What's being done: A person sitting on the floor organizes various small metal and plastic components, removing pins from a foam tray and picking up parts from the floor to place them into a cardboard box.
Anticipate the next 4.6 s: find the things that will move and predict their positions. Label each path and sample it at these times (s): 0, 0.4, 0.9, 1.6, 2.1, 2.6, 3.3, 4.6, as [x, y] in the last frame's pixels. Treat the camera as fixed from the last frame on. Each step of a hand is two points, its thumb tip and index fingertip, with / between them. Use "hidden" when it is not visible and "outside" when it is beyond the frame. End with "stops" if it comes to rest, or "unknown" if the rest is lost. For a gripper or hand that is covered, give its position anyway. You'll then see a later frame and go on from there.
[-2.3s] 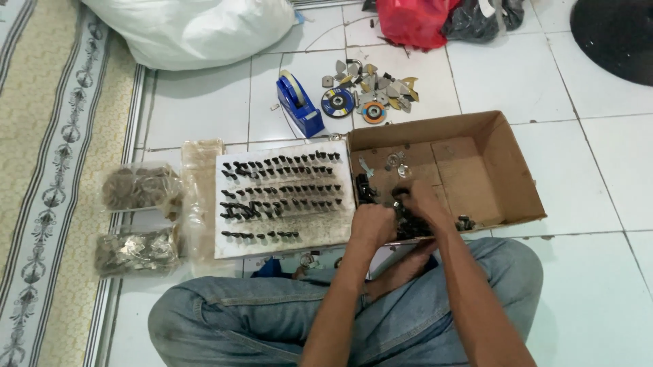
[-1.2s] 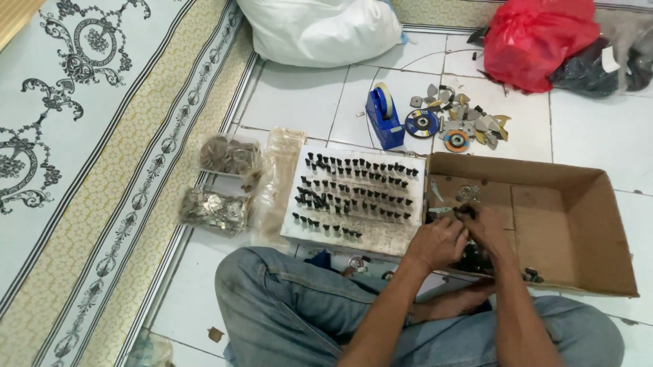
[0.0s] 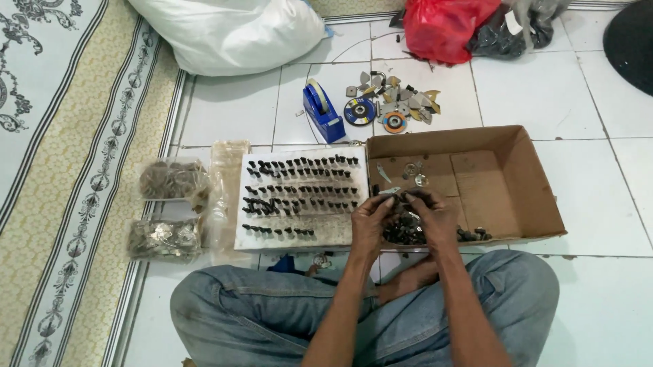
small black pin: [404, 196] [399, 196] [396, 200] [362, 215] [318, 226] stops
left hand: [392, 202]/[390, 197] [392, 200]/[389, 195] [391, 202]/[389, 199] [354, 225]/[353, 215] [343, 251]/[343, 240] [342, 246]/[341, 235] [393, 215]/[395, 207] [394, 221]/[396, 224]
right hand: [409, 197]/[412, 190] [401, 198]/[403, 192] [403, 205]/[402, 210] [364, 217]/[361, 210] [318, 229]/[311, 225] [352, 208]/[349, 200] [405, 202]/[402, 197] [405, 189]/[404, 196]

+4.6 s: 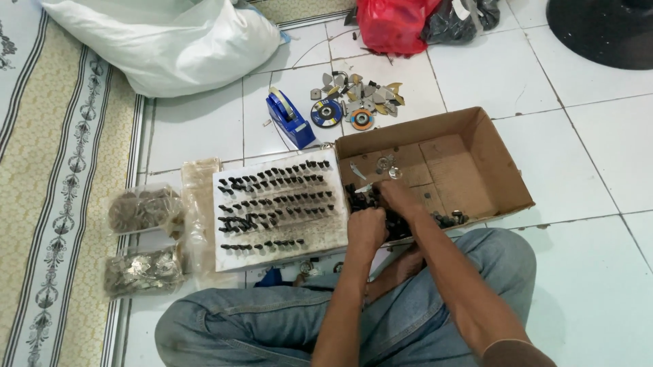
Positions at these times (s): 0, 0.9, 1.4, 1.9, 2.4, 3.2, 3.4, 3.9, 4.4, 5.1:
small black pin: hidden [388, 191] [385, 186] [380, 189] [380, 194] [372, 192] [369, 195] [317, 226] [310, 232] [308, 238]
left hand: [374, 222]/[376, 225] [370, 199]/[367, 188] [378, 198]/[374, 189] [374, 196]/[371, 189] [374, 194]/[373, 189] [365, 198]/[364, 193] [359, 202]/[360, 196] [312, 255]/[305, 245] [308, 253]/[301, 244] [358, 206]/[361, 194]
right hand: [382, 188]/[383, 195] [391, 193]/[390, 185] [385, 187]/[388, 181] [378, 189]/[380, 184] [380, 196]/[380, 194] [377, 198]/[378, 190] [368, 201]/[370, 196] [310, 229]/[303, 226] [303, 236]/[294, 229] [391, 205]/[385, 194]

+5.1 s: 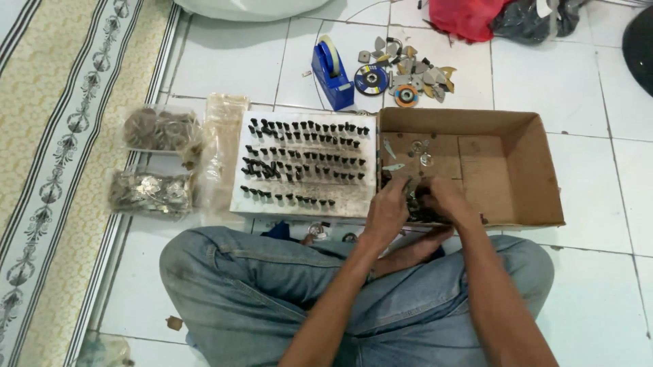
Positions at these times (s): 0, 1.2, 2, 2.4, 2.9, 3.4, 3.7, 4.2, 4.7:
left hand: [402, 189]/[408, 177] [423, 196]/[428, 188] [424, 190]/[426, 190] [416, 181]/[427, 174] [393, 162]/[403, 158] [391, 161]/[399, 158] [400, 164]/[407, 164] [397, 198]/[396, 196] [420, 195]/[421, 175]
right hand: [426, 197]/[422, 183] [430, 198]/[428, 188] [436, 192]/[437, 183] [431, 197]/[428, 188] [411, 207]/[411, 198] [408, 199]/[410, 186] [417, 194]/[424, 182] [420, 194]/[427, 191] [446, 174]/[449, 167]

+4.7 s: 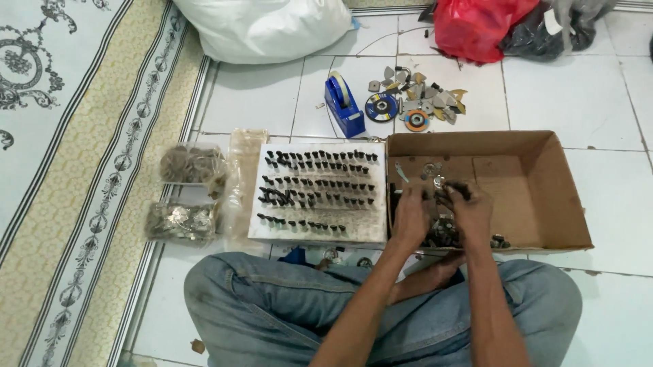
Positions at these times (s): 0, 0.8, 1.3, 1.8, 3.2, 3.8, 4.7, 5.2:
small black pin: [447, 189] [396, 198] [390, 207] [364, 226] [353, 222] stops
left hand: [423, 209]/[424, 189] [386, 197]/[384, 192] [388, 206]/[387, 204] [363, 227]/[366, 222] [415, 214]/[418, 205] [412, 212]/[423, 183] [416, 204]/[418, 186] [420, 200]/[417, 184]
right hand: [448, 186]/[451, 180] [406, 200]/[402, 200] [403, 209]/[399, 211] [374, 225]/[370, 220] [435, 205]/[437, 203] [429, 202]/[427, 189] [422, 207]/[422, 206] [428, 194]/[432, 187]

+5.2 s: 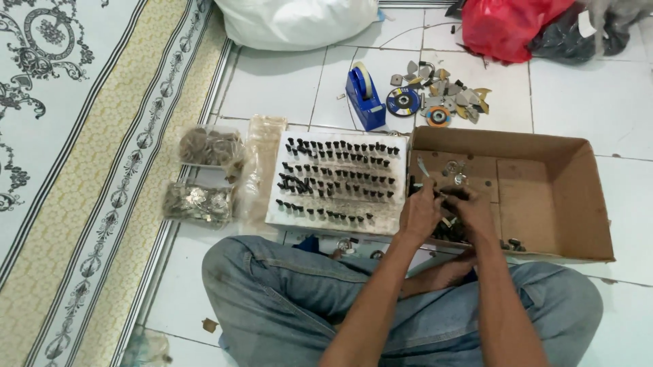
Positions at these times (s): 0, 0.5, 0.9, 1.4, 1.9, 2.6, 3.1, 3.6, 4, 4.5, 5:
small black pin: [447, 196] [448, 188] [449, 188] [443, 188] [440, 192] [396, 207] [380, 213] [375, 217] stops
left hand: [435, 199]/[434, 183] [441, 198]/[439, 185] [439, 196]/[442, 187] [438, 191]/[439, 184] [440, 193]/[440, 188] [385, 226]/[380, 209] [374, 237]/[372, 223] [420, 210]/[424, 196] [419, 208]/[425, 199] stops
right hand: [443, 194]/[447, 187] [449, 188]/[455, 183] [453, 186]/[456, 180] [449, 188]/[451, 184] [443, 191]/[444, 189] [401, 208]/[397, 200] [382, 213]/[376, 205] [456, 203]/[453, 201] [440, 193]/[442, 188] [434, 196]/[434, 190] [431, 188]/[432, 188]

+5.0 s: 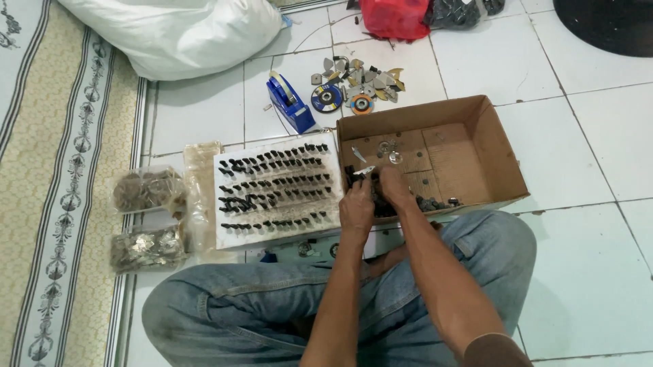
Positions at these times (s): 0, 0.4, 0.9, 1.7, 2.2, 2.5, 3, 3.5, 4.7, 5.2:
small black pin: hidden hidden hidden hidden [380, 178] [383, 182] [375, 181] [366, 180] [364, 198] [343, 218]
left hand: [363, 194]/[368, 185] [363, 193]/[369, 184] [359, 199]/[366, 178] [367, 196]/[371, 175] [367, 190]/[363, 177] [370, 187]/[369, 182] [365, 188]/[364, 182] [359, 188]/[360, 180] [356, 203]/[358, 194] [337, 232]/[335, 217]
right hand: [382, 173]/[383, 172] [377, 181]/[375, 184] [384, 170]/[378, 166] [363, 164]/[365, 167] [377, 176]/[380, 167] [386, 181]/[389, 173] [380, 181]/[382, 168] [373, 181]/[372, 174] [365, 204]/[370, 201] [351, 217]/[346, 212]

